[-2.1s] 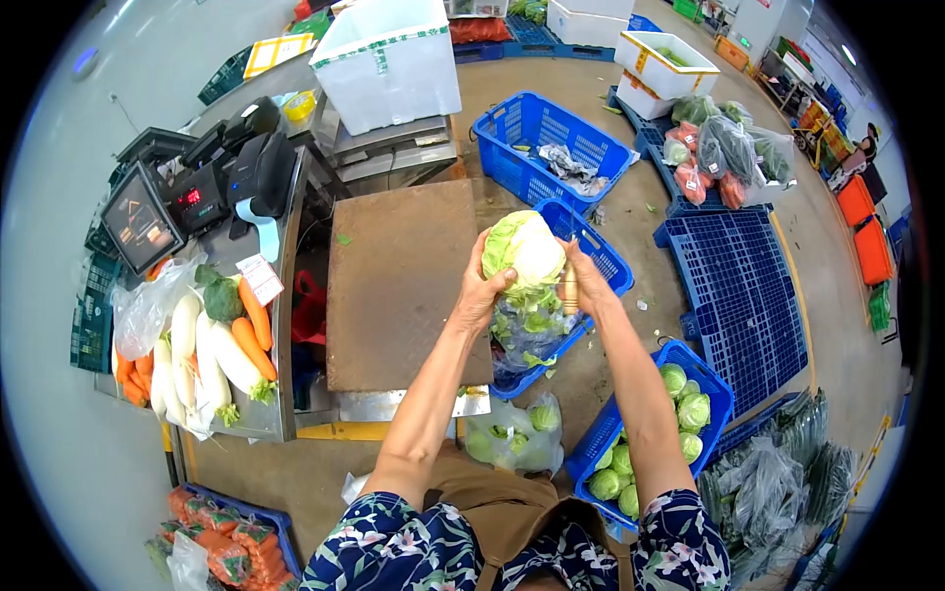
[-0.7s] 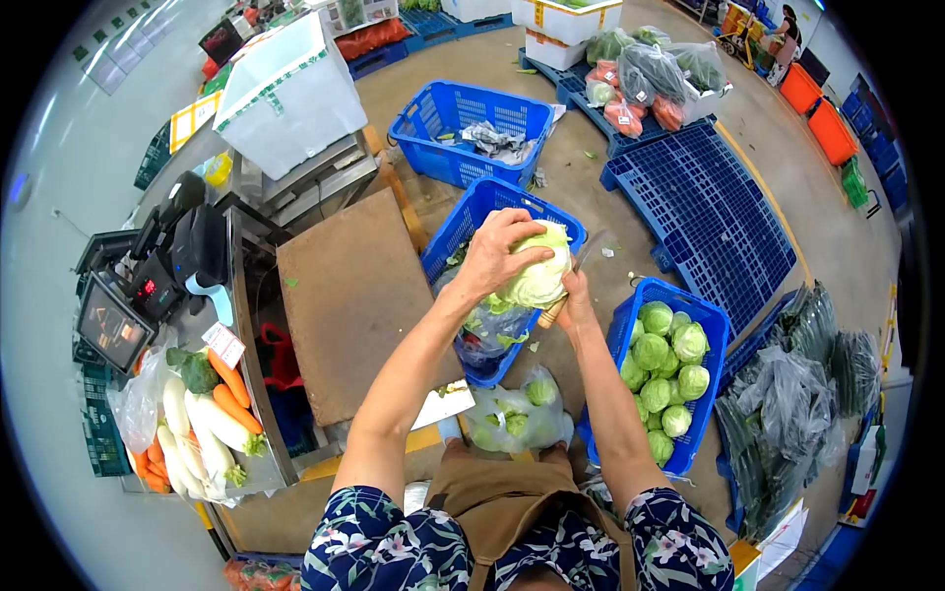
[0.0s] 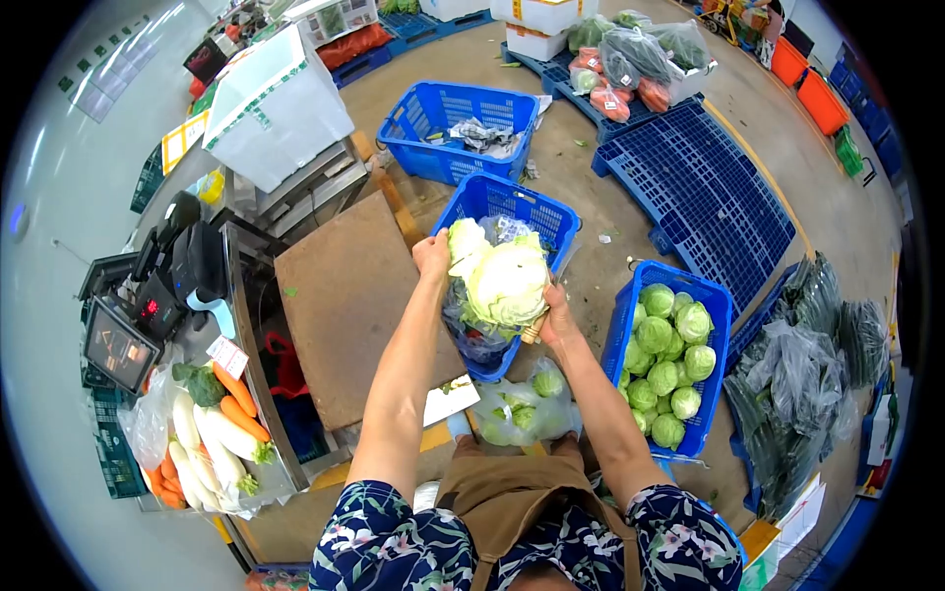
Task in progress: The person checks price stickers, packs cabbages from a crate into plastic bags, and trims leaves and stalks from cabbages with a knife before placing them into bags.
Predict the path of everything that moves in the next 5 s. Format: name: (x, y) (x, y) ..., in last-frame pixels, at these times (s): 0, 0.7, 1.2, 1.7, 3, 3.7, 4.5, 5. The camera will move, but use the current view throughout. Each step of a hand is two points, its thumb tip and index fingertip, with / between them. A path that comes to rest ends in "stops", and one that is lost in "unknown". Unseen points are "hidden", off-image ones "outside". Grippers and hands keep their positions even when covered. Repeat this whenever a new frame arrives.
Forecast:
pale green cabbage: (509, 281) (469, 255) (421, 250) (392, 257) (391, 285) (395, 289) (407, 293) (391, 289)
knife with wooden handle: (533, 325) (517, 257) (474, 224) (467, 194) (407, 227) (454, 267) (472, 264) (529, 260)
large outer cabbage leaf: hidden hidden hidden hidden hidden (427, 265) (441, 253) (497, 242)
left hand: (444, 228)/(445, 243) (463, 267)/(445, 229) (373, 260)/(409, 231) (349, 273)/(384, 237) (347, 290)/(386, 258) (357, 293)/(377, 256) (369, 301)/(387, 272) (362, 291)/(376, 264)
right hand: (548, 288)/(526, 263) (493, 212)/(494, 225) (442, 234)/(440, 213) (451, 217)/(466, 187) (396, 252)/(409, 244) (428, 247)/(430, 254) (453, 244)/(449, 241) (519, 237)/(517, 231)

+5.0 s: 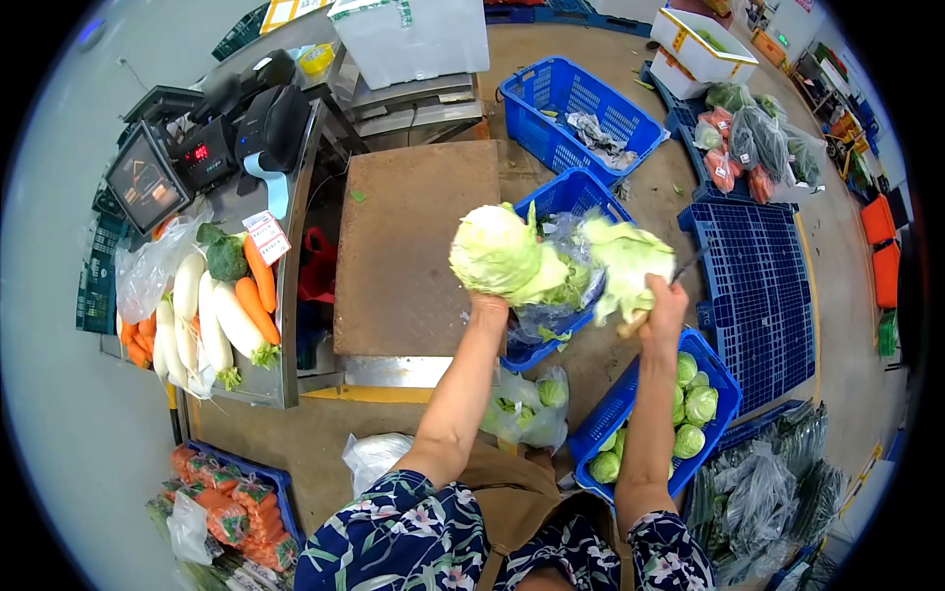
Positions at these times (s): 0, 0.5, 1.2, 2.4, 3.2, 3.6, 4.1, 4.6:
pale green cabbage: (495, 251) (489, 243) (480, 249) (487, 254) (447, 298) (425, 279) (454, 244) (512, 254)
knife with wooden handle: (654, 298) (562, 230) (594, 223) (599, 223) (282, 197) (272, 204) stops
left hand: (464, 238)/(491, 218) (456, 239)/(481, 216) (427, 240)/(466, 216) (452, 245)/(474, 224) (419, 280)/(444, 270) (391, 272)/(418, 259) (422, 242)/(452, 224) (481, 242)/(510, 229)
right hand: (652, 271)/(649, 263) (532, 264)/(553, 227) (577, 246)/(584, 230) (578, 222)/(585, 233) (270, 219)/(270, 191) (298, 209)/(303, 191) (465, 237)/(472, 229) (569, 232)/(574, 232)

